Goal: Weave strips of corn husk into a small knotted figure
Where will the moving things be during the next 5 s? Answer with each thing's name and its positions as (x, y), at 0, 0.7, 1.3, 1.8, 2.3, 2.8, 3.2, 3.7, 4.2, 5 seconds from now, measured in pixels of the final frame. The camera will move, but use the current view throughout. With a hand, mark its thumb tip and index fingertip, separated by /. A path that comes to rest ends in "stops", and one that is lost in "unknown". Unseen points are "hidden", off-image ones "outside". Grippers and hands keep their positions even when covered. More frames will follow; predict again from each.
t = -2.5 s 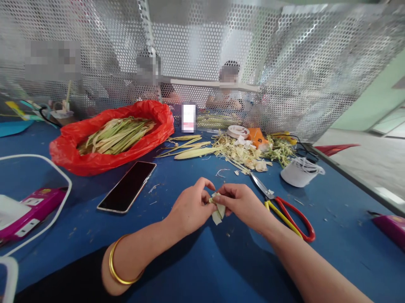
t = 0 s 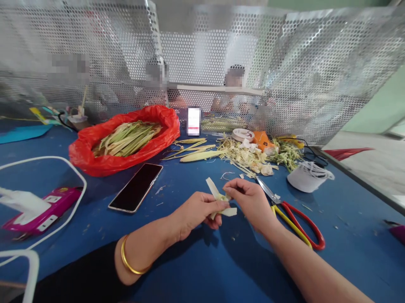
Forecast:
woven corn husk figure: (221, 201) (209, 183) (207, 181) (210, 185) (212, 184) (213, 186) (211, 184) (217, 190) (210, 188) (218, 201)
left hand: (234, 203)/(228, 215) (224, 189)/(224, 190) (217, 182)/(216, 179) (219, 186)/(216, 182) (219, 188)/(217, 183) (219, 187)/(218, 186) (215, 181)/(214, 186) (224, 190)/(221, 195) (217, 186)/(214, 187) (228, 202)/(222, 207)
right hand: (224, 189)/(223, 193) (211, 196)/(211, 206) (212, 202)/(216, 213) (211, 204)/(218, 220) (223, 186)/(227, 187) (221, 192)/(226, 209) (220, 192)/(225, 207) (217, 195)/(220, 209) (217, 200)/(220, 214) (224, 187)/(228, 197)

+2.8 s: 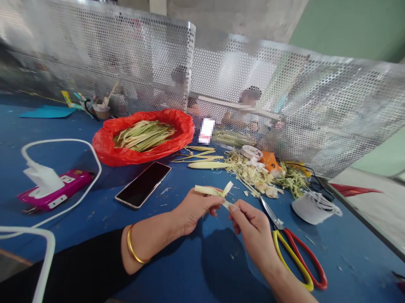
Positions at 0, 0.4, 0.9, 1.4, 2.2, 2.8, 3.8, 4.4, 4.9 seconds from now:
woven corn husk figure: (221, 196) (220, 194) (224, 201) (218, 198) (224, 212) (225, 216) (226, 228) (234, 235) (228, 209)
left hand: (228, 199)/(226, 198) (225, 192)/(222, 197) (232, 203)/(227, 207) (225, 198)/(221, 198) (235, 216)/(228, 219) (237, 217)/(234, 223) (242, 225)/(227, 234) (245, 234)/(224, 247) (228, 193)/(233, 207)
right hand: (229, 205)/(232, 223) (227, 205)/(229, 220) (223, 207)/(224, 222) (224, 211)/(224, 226) (233, 199)/(235, 211) (238, 196)/(240, 206) (226, 209)/(227, 212) (228, 205)/(235, 217) (252, 184)/(244, 192)

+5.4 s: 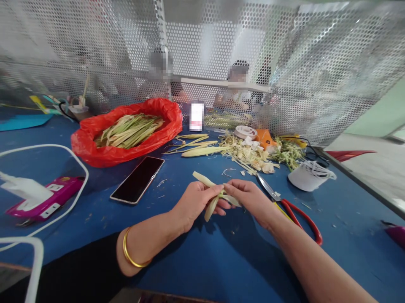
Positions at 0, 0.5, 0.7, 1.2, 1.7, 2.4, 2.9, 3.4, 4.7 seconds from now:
woven corn husk figure: (219, 194) (220, 194) (221, 196) (223, 197) (221, 187) (214, 180) (212, 177) (214, 182) (217, 184)
left hand: (224, 185)/(229, 196) (229, 190)/(231, 196) (231, 190)/(230, 200) (230, 195)/(230, 204) (229, 186)/(227, 186) (223, 183)/(218, 177) (216, 179)/(218, 173) (224, 183)/(218, 182) (221, 183)/(219, 181)
right hand: (221, 183)/(225, 193) (223, 184)/(223, 189) (224, 187)/(225, 190) (223, 183)/(227, 192) (234, 174)/(235, 182) (215, 195)/(220, 211) (225, 185)/(225, 193) (222, 191)/(224, 205) (232, 187)/(224, 194)

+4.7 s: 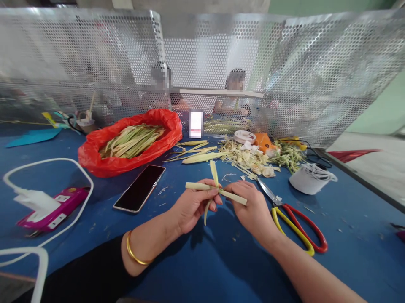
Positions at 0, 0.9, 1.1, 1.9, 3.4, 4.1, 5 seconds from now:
woven corn husk figure: (216, 190) (213, 195) (215, 191) (218, 188) (213, 182) (217, 189) (225, 219)
left hand: (220, 189)/(218, 188) (219, 190)/(217, 188) (221, 193)/(218, 188) (212, 178)/(221, 184) (215, 184)/(216, 177) (218, 191)/(217, 183) (229, 215)/(230, 222)
right hand: (231, 193)/(224, 201) (220, 198)/(217, 206) (223, 191)/(222, 198) (237, 179)/(237, 184) (220, 197)/(218, 199) (211, 207)/(214, 220) (223, 195)/(223, 197)

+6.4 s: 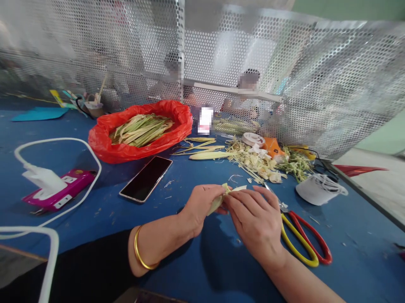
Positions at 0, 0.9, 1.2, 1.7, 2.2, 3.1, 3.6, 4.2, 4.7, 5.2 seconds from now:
woven corn husk figure: (225, 191) (230, 193) (231, 194) (223, 188) (232, 195) (226, 185) (224, 182) (228, 190) stops
left hand: (232, 188)/(236, 193) (230, 191)/(234, 188) (234, 192)/(235, 189) (225, 187)/(227, 184) (234, 201)/(235, 196) (229, 186)/(225, 186) (226, 183)/(223, 179) (232, 190)/(224, 187) (230, 190)/(224, 188) (225, 188)/(222, 187)
right hand: (231, 200)/(222, 199) (236, 192)/(236, 198) (232, 192)/(233, 198) (233, 197)/(225, 196) (237, 190)/(240, 198) (235, 192)/(234, 196) (241, 191)/(236, 181) (238, 192)/(232, 193) (237, 186)/(234, 191) (237, 189)/(228, 178)

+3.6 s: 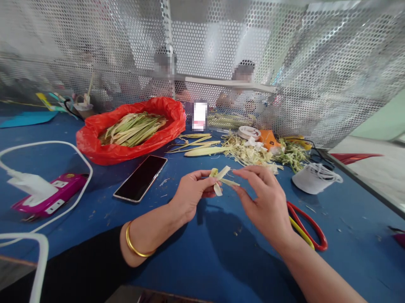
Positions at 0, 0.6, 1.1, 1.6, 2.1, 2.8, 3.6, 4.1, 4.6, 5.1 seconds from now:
woven corn husk figure: (218, 178) (222, 185) (224, 186) (222, 184) (225, 188) (226, 189) stops
left hand: (220, 178)/(218, 175) (227, 185)/(220, 182) (225, 185)/(219, 184) (221, 183)/(218, 183) (227, 186)/(220, 186) (229, 188)/(221, 186) (228, 192)/(223, 188) stops
right hand: (236, 185)/(231, 176) (232, 186)/(226, 188) (231, 181)/(229, 186) (231, 184)/(222, 173) (228, 187)/(227, 187) (229, 183)/(230, 184) (228, 188)/(230, 192) (227, 186)/(227, 187) stops

